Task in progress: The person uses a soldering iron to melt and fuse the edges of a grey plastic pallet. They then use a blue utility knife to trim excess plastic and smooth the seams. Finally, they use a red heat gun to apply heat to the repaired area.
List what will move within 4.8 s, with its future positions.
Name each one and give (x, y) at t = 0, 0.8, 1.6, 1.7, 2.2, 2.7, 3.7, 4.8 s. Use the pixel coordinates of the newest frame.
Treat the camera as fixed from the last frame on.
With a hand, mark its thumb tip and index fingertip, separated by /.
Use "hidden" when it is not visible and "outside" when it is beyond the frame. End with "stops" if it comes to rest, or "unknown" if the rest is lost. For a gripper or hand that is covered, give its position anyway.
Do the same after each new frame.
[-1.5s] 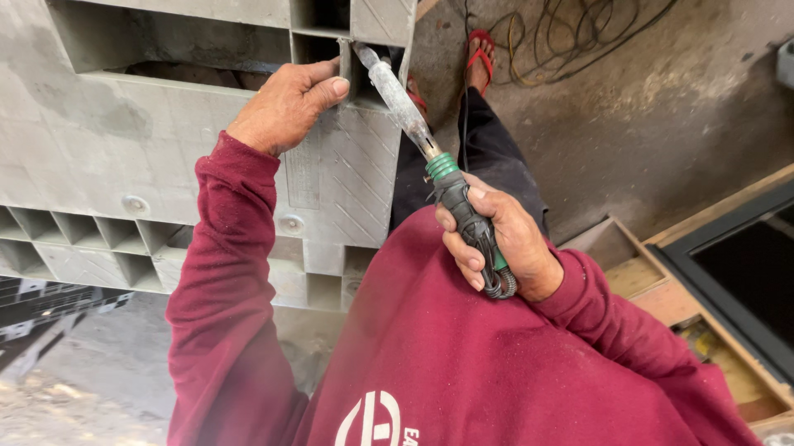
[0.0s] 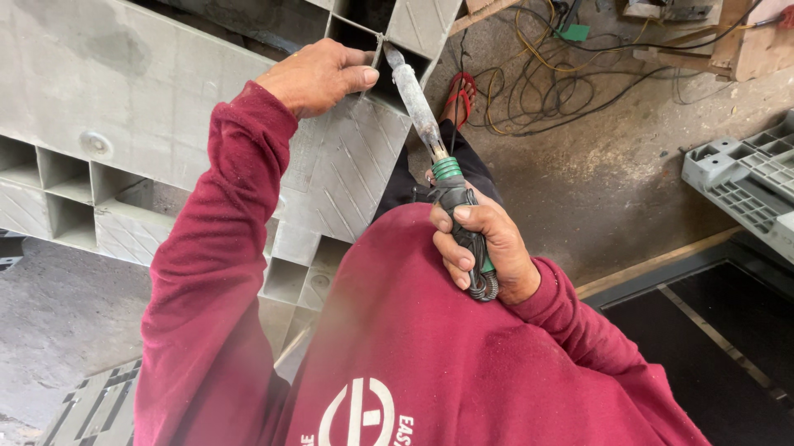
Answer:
left hand: (372, 76)/(361, 78) (373, 76)/(370, 58) (372, 75)/(375, 58) (373, 77)/(373, 54) (375, 78)/(371, 62) (374, 77)/(366, 62) (372, 78)/(375, 58) (373, 78)/(374, 57)

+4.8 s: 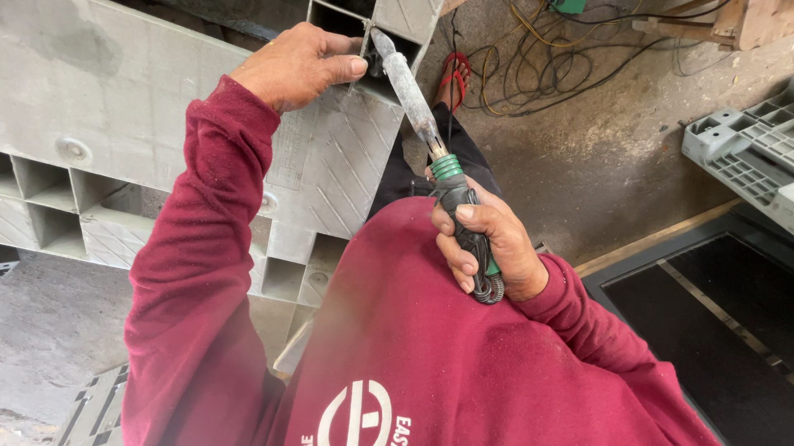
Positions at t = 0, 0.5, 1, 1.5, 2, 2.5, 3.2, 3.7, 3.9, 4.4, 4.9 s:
right hand: (464, 208)/(432, 174) (470, 218)/(449, 167) (446, 223)/(444, 165) (443, 219)/(445, 158) (461, 207)/(445, 160) (456, 209)/(441, 161) (454, 213)/(441, 166) (454, 207)/(434, 165) (454, 206)/(437, 167) (463, 201)/(443, 163) (468, 197)/(444, 159)

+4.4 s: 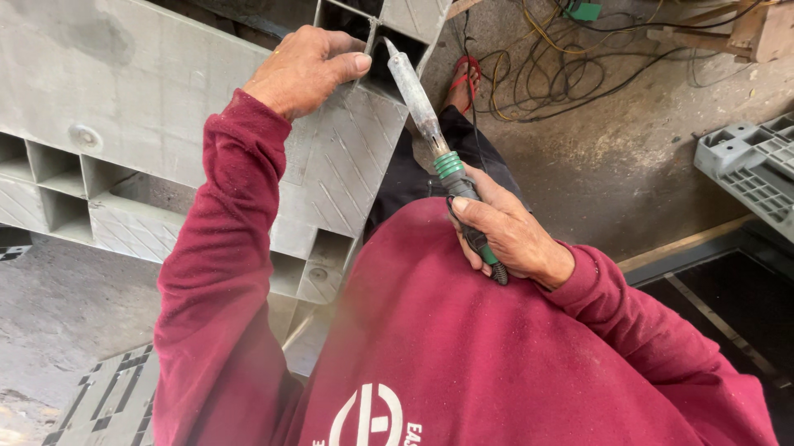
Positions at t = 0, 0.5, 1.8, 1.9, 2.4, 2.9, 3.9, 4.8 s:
right hand: (461, 202)/(444, 165) (465, 198)/(445, 160) (457, 208)/(437, 177) (455, 207)/(438, 185) (450, 207)/(436, 206) (448, 206)/(438, 209) (458, 211)/(441, 201) (457, 203)/(454, 215)

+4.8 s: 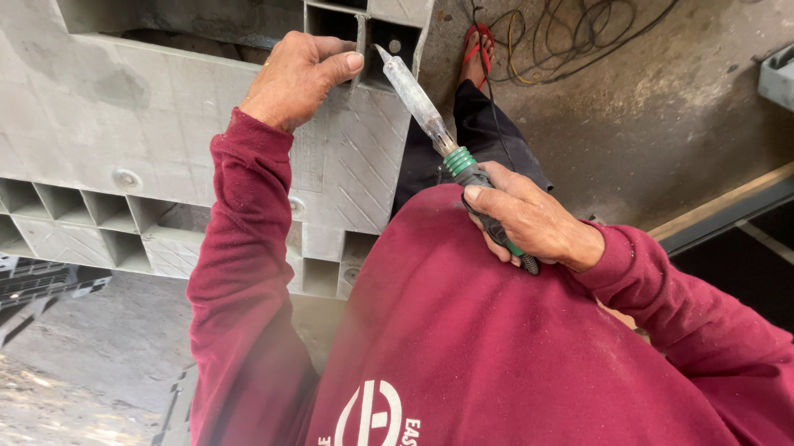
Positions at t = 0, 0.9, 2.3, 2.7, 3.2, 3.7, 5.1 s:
soldering iron with green and black handle: (458, 161) (469, 144) (466, 158) (468, 155) (474, 143) (522, 130) (520, 76)
left hand: (356, 60)/(353, 56) (356, 59)/(352, 52) (359, 52)/(344, 73) (360, 50)/(346, 76) (363, 47)/(348, 72) (359, 96)/(346, 74) (362, 73)/(352, 77)
right hand: (472, 190)/(472, 202) (488, 173)/(491, 187) (483, 190)/(474, 178) (484, 186)/(474, 180) (492, 169)/(495, 183) (557, 166)/(531, 148) (554, 119)/(519, 87)

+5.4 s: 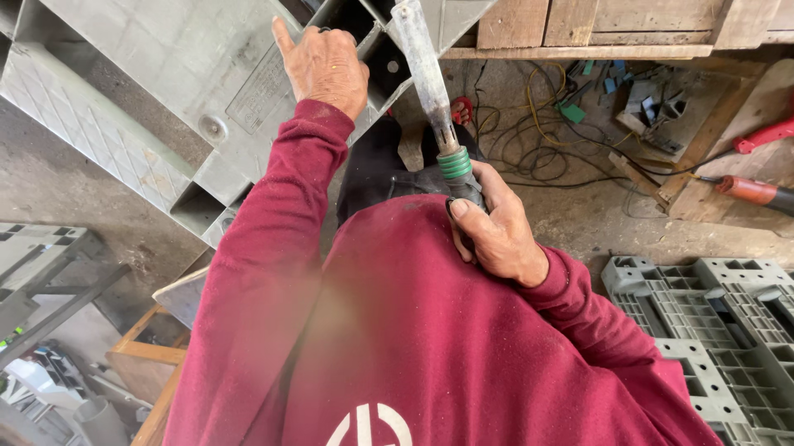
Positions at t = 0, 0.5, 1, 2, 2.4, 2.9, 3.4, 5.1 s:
soldering iron with green and black handle: (453, 157) (487, 163) (477, 184) (460, 186) (479, 179) (479, 173) (537, 137) hidden
left hand: (352, 69)/(344, 71) (334, 3)/(337, 22) (359, 54)/(341, 54) (369, 51)/(339, 57) (345, 76)/(342, 54) (355, 68)/(344, 61) (351, 75)/(341, 71) (334, 14)/(335, 8)
right hand: (454, 202)/(448, 166) (487, 206)/(484, 178) (483, 229)/(486, 190) (472, 228)/(477, 187) (478, 222)/(486, 179) (478, 218)/(489, 177) (520, 182)/(532, 144) outside

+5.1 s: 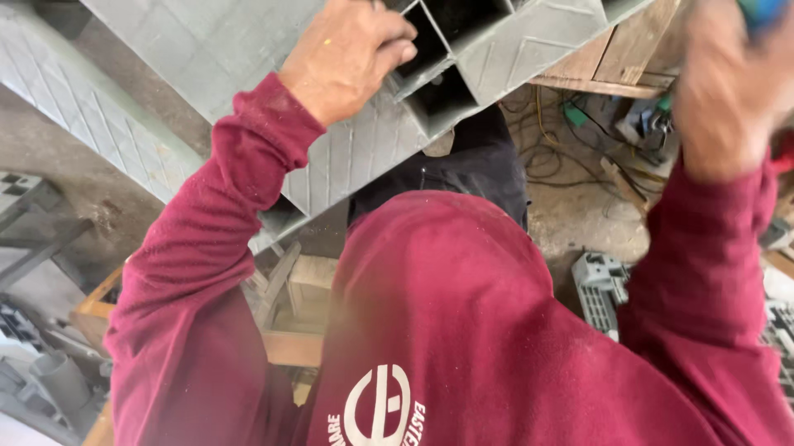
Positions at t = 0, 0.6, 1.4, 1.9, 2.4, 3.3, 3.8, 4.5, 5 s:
blue utility knife: (763, 12) (432, 190) (431, 179) (389, 142) (381, 122) (387, 104) (386, 100) (392, 158) (373, 108)
left hand: (408, 51)/(407, 42) (447, 78)/(418, 52) (434, 67)/(429, 54) (415, 82)/(427, 70) (420, 79)/(420, 76) (416, 85)/(433, 86) stops
right hand: (710, 26)/outside (451, 251)/(455, 202) (436, 244)/(444, 187) (382, 219)/(396, 146) (353, 194)/(379, 119) (359, 170)/(381, 114) (367, 176)/(380, 104) (375, 239)/(389, 168) (352, 176)/(367, 106)

